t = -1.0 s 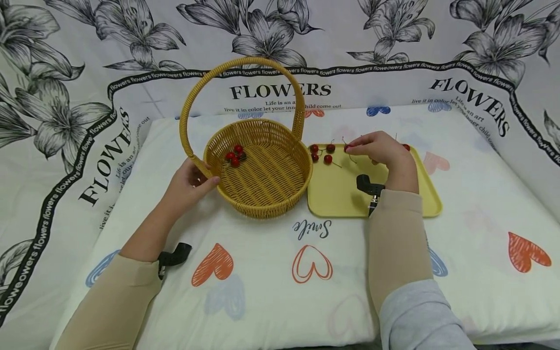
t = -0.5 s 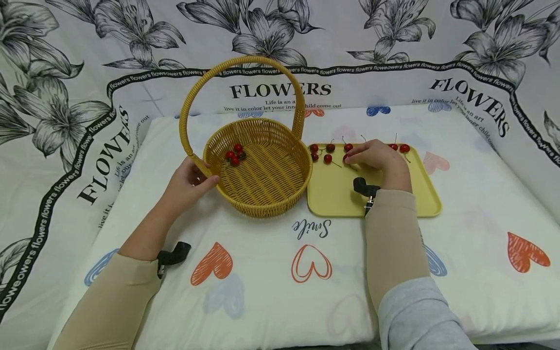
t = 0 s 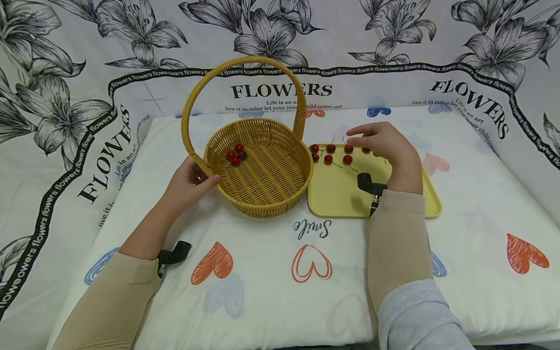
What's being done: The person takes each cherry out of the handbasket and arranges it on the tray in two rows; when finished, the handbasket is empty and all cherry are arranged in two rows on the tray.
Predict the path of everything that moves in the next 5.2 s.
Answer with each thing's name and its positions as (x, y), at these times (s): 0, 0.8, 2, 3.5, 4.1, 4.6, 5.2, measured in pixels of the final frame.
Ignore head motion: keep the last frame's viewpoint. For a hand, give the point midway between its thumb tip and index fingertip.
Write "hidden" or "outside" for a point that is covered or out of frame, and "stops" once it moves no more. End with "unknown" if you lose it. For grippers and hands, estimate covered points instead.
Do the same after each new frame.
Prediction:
red cherry: (235, 161) (235, 161) (233, 161) (236, 137) (307, 138) (356, 141) (368, 159)
right hand: (342, 137) (272, 116) (225, 159) (230, 137) (300, 136) (351, 141) (363, 158)

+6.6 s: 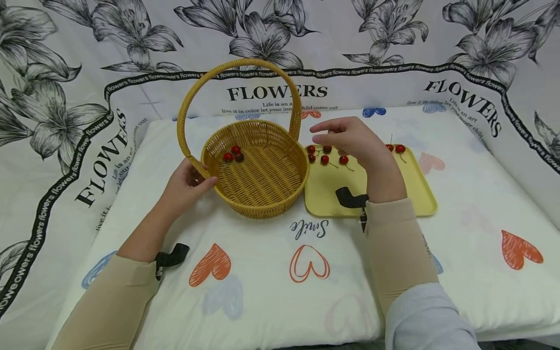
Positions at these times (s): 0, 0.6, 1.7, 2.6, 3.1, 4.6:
dark red cherry: (239, 157) (239, 157) (238, 160) (233, 153) (249, 146) (378, 148)
right hand: (306, 133) (224, 129) (232, 162) (226, 157) (243, 149) (374, 146)

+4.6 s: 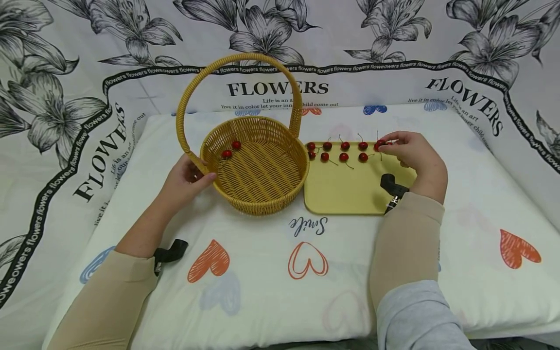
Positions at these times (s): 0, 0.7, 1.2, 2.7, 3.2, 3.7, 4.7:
dark red cherry: (379, 146) (377, 158) stops
red cherry: (236, 145) (236, 145) (236, 145) (236, 145) (236, 151) (226, 132) (343, 121)
right hand: (374, 144) (375, 156) (363, 127) (224, 136) (228, 154) (217, 134) (336, 120)

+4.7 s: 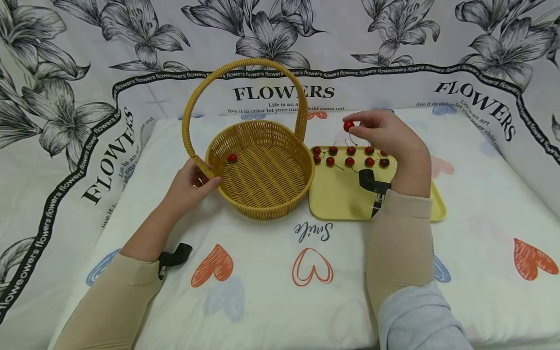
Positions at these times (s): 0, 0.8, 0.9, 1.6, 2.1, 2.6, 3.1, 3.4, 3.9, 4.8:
red cherry: (348, 125) (399, 154) (398, 158) (395, 162) stops
red cherry: (232, 158) (232, 158) (232, 158) (232, 158) (232, 158) (232, 158) (232, 158) (232, 158) (230, 160) (239, 149)
right hand: (342, 124) (392, 155) (392, 159) (393, 137) (350, 116) (289, 133) (220, 129) (225, 153) (223, 163) (236, 152)

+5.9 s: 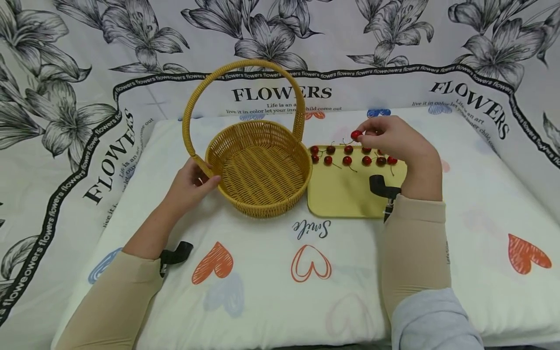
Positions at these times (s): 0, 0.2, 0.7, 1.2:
red cherry: (356, 135) (373, 137) (408, 153) (408, 159)
right hand: (354, 137) (371, 138) (406, 153) (408, 157)

